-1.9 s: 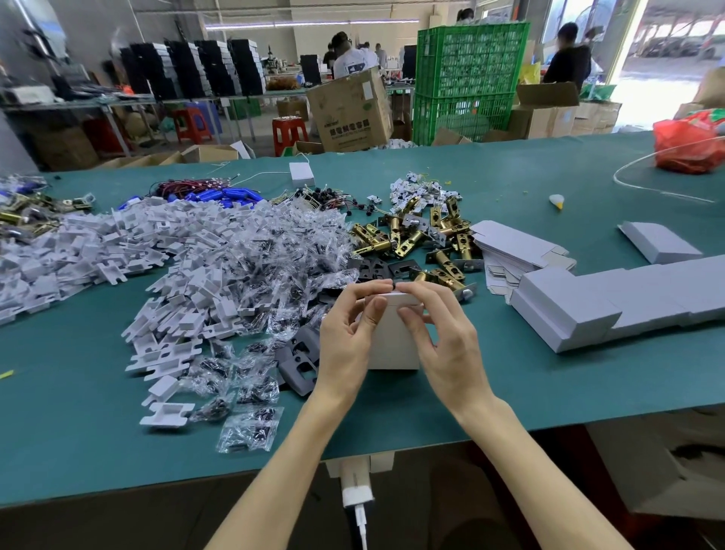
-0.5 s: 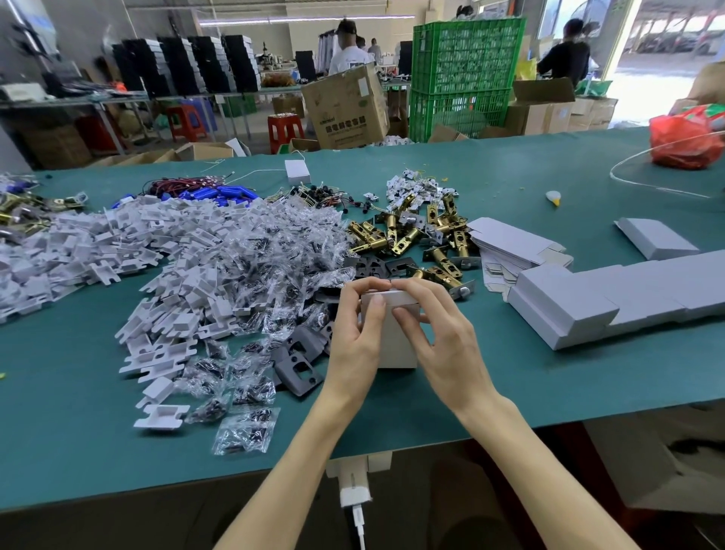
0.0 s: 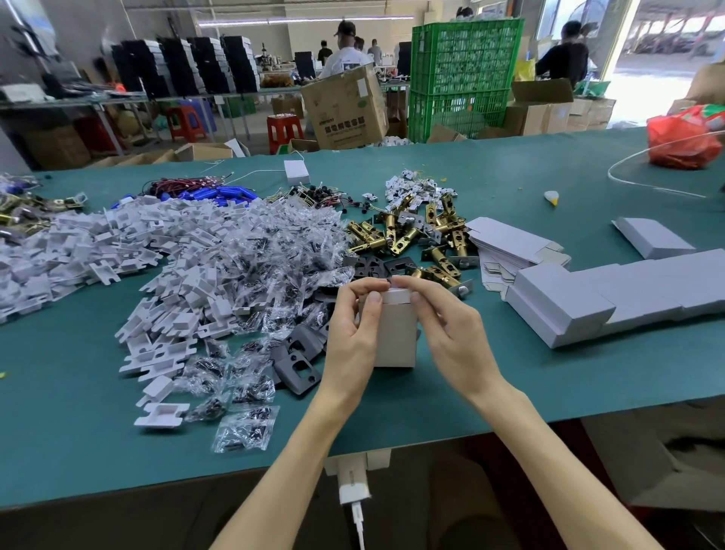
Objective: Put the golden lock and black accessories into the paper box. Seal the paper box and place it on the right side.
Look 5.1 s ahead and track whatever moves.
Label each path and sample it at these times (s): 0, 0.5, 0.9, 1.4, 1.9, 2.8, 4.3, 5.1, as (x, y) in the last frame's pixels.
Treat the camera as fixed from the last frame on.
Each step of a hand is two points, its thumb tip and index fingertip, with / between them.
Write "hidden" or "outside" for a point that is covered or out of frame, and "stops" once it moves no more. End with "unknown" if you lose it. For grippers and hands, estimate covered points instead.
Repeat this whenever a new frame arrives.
white paper box: (392, 329) (393, 330) (392, 334) (391, 334) (391, 332) (425, 329) (523, 322) (547, 316)
left hand: (376, 292)/(383, 285) (377, 293)/(384, 288) (380, 296)/(387, 290) (381, 298)/(390, 293) (384, 313)/(370, 276) (391, 346)/(404, 335) (396, 360)/(418, 351) (396, 360)/(419, 350)
right hand: (415, 294)/(397, 278) (412, 293)/(398, 287) (400, 325)/(400, 296) (402, 325)/(398, 300) (403, 320)/(400, 292) (365, 327)/(369, 290) (446, 308)/(446, 287) (470, 297)/(461, 288)

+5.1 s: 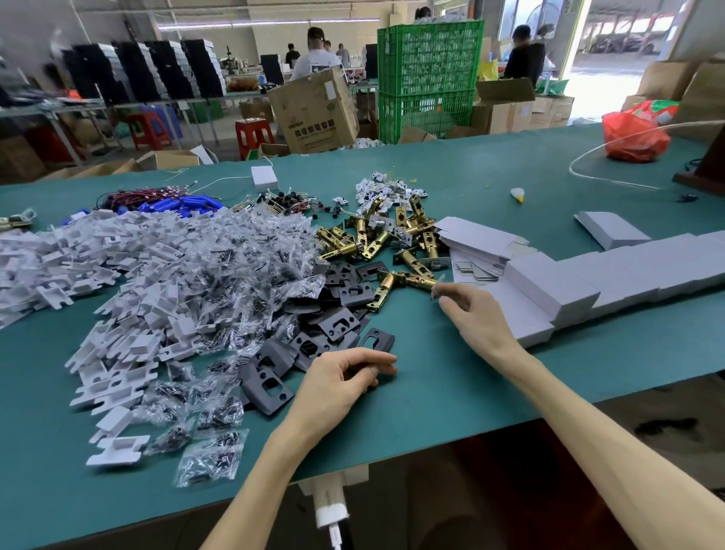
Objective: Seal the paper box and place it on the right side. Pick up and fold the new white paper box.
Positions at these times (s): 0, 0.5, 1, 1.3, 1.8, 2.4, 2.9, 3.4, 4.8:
white folding paper box: (481, 237) (480, 233) (474, 230) (468, 218) (343, 312) (337, 333) (344, 335) (337, 347) (336, 373)
left hand: (370, 369)/(392, 358) (370, 364)/(392, 357) (370, 361)/(393, 351) (369, 362)/(392, 352) (338, 318)/(353, 329) (306, 306)/(349, 304) (328, 308)/(353, 322) (323, 312)/(351, 322) (336, 317)/(351, 317)
right hand: (442, 300)/(433, 290) (460, 254)/(462, 246) (493, 254)/(482, 251) (503, 235)/(486, 229) (374, 295)/(367, 297) (363, 334)/(343, 322) (365, 326)/(341, 340) (351, 356)/(340, 339) (343, 362)/(340, 325)

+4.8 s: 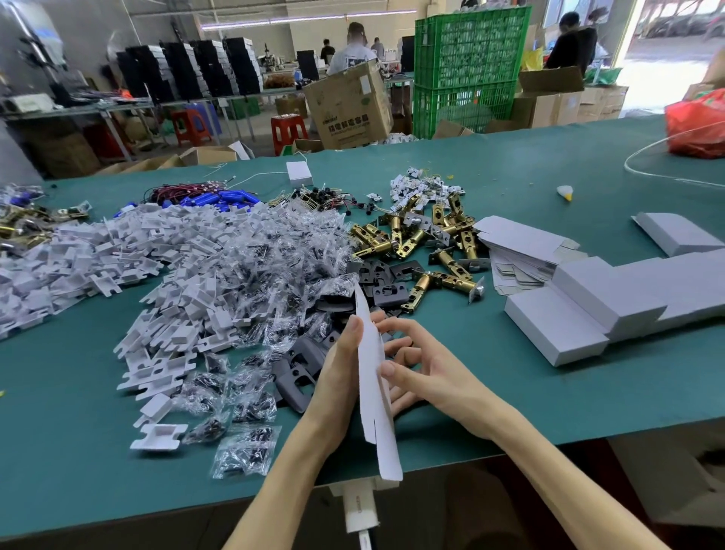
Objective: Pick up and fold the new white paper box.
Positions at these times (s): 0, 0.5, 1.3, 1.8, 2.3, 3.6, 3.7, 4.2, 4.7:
white folding paper box: (374, 380) (370, 378) (397, 357) (396, 359) (396, 360) (406, 362) (408, 362) (418, 376) (421, 381)
left hand: (374, 320)/(386, 318) (369, 323)/(397, 329) (381, 330)/(393, 334) (369, 329)/(387, 342) (364, 330)/(386, 339) (366, 320)/(375, 303) (371, 323)/(376, 301) (378, 335)/(386, 326) (381, 339)/(389, 338)
right hand: (378, 366)/(375, 327) (392, 342)/(386, 334) (406, 329)/(388, 330) (411, 326)/(388, 337) (412, 328)/(389, 340) (408, 329)/(411, 294) (410, 328)/(410, 296) (416, 327)/(408, 336) (419, 325)/(411, 340)

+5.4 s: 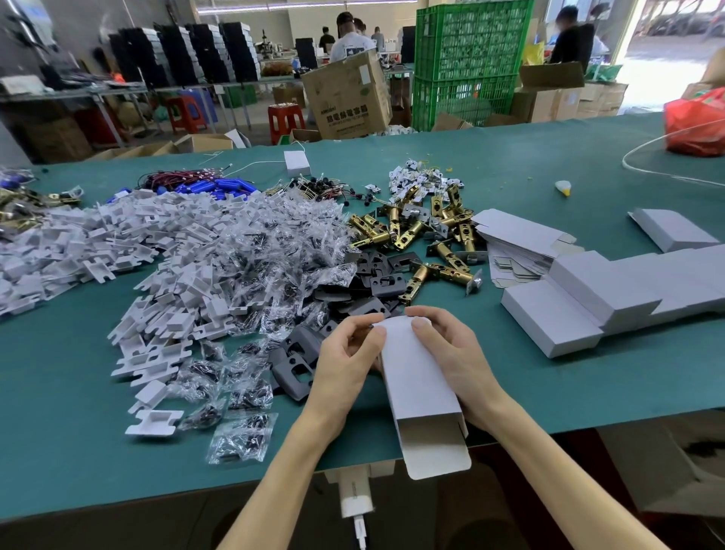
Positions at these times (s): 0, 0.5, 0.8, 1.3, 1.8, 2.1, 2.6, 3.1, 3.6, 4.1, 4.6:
white folding paper box: (418, 379) (416, 379) (394, 356) (427, 355) (417, 304) (412, 299) (415, 309) (420, 304) (425, 302) (425, 303) (419, 304)
left hand: (385, 327)/(386, 318) (390, 331)/(385, 327) (364, 314)/(364, 316) (365, 309)/(373, 318) (348, 304)/(363, 290) (356, 306)/(359, 309) (351, 310)/(363, 321) (361, 315)/(382, 305) (374, 318)/(394, 300) (374, 320)/(374, 302) (367, 319)/(359, 291)
right hand: (413, 319)/(406, 312) (415, 314)/(399, 320) (399, 324)/(393, 304) unknown

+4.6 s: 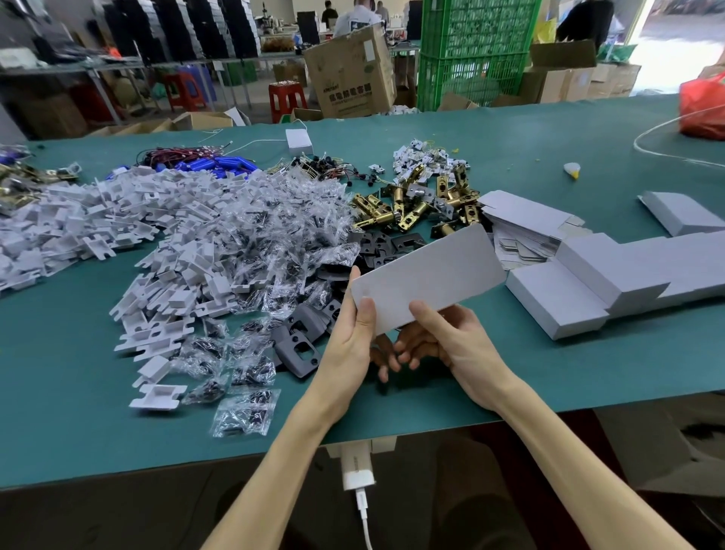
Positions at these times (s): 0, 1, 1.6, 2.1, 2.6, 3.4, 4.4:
white folding paper box: (424, 282) (423, 285) (427, 282) (413, 294) (407, 300) (394, 294) (423, 281)
left hand: (371, 297)/(363, 270) (355, 293)/(383, 303) (384, 309)/(393, 295) (374, 312)/(386, 303) (371, 306)/(379, 299) (394, 328)/(371, 294) (388, 301)/(400, 301)
right hand: (413, 298)/(399, 329) (408, 305)/(400, 331) (412, 302)/(400, 315) (401, 318)/(399, 307) (403, 317)/(399, 293) (396, 324)/(395, 311) (424, 299)/(423, 288)

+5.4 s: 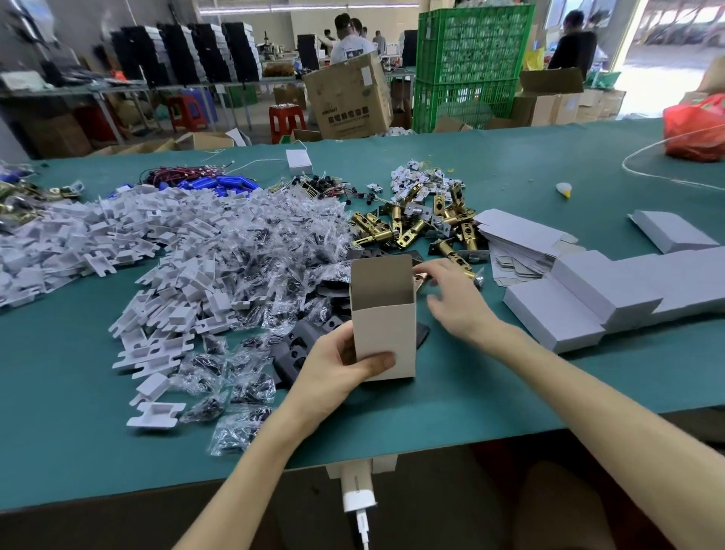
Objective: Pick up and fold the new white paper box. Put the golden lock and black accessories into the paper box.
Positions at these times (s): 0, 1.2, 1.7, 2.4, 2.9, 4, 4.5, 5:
white folding paper box: (384, 325) (381, 325) (383, 327) (381, 331) (383, 338) hidden hidden (390, 312)
golden lock latch: (419, 279) (444, 287) (448, 224) (369, 294) hidden hidden hidden hidden
right hand: (436, 294)/(415, 267) (434, 285)/(444, 270) (441, 212)/(455, 201) (346, 278)/(369, 270) (365, 295)/(391, 299) (227, 330)/(214, 316) (235, 313)/(226, 321) (261, 280)/(251, 257)

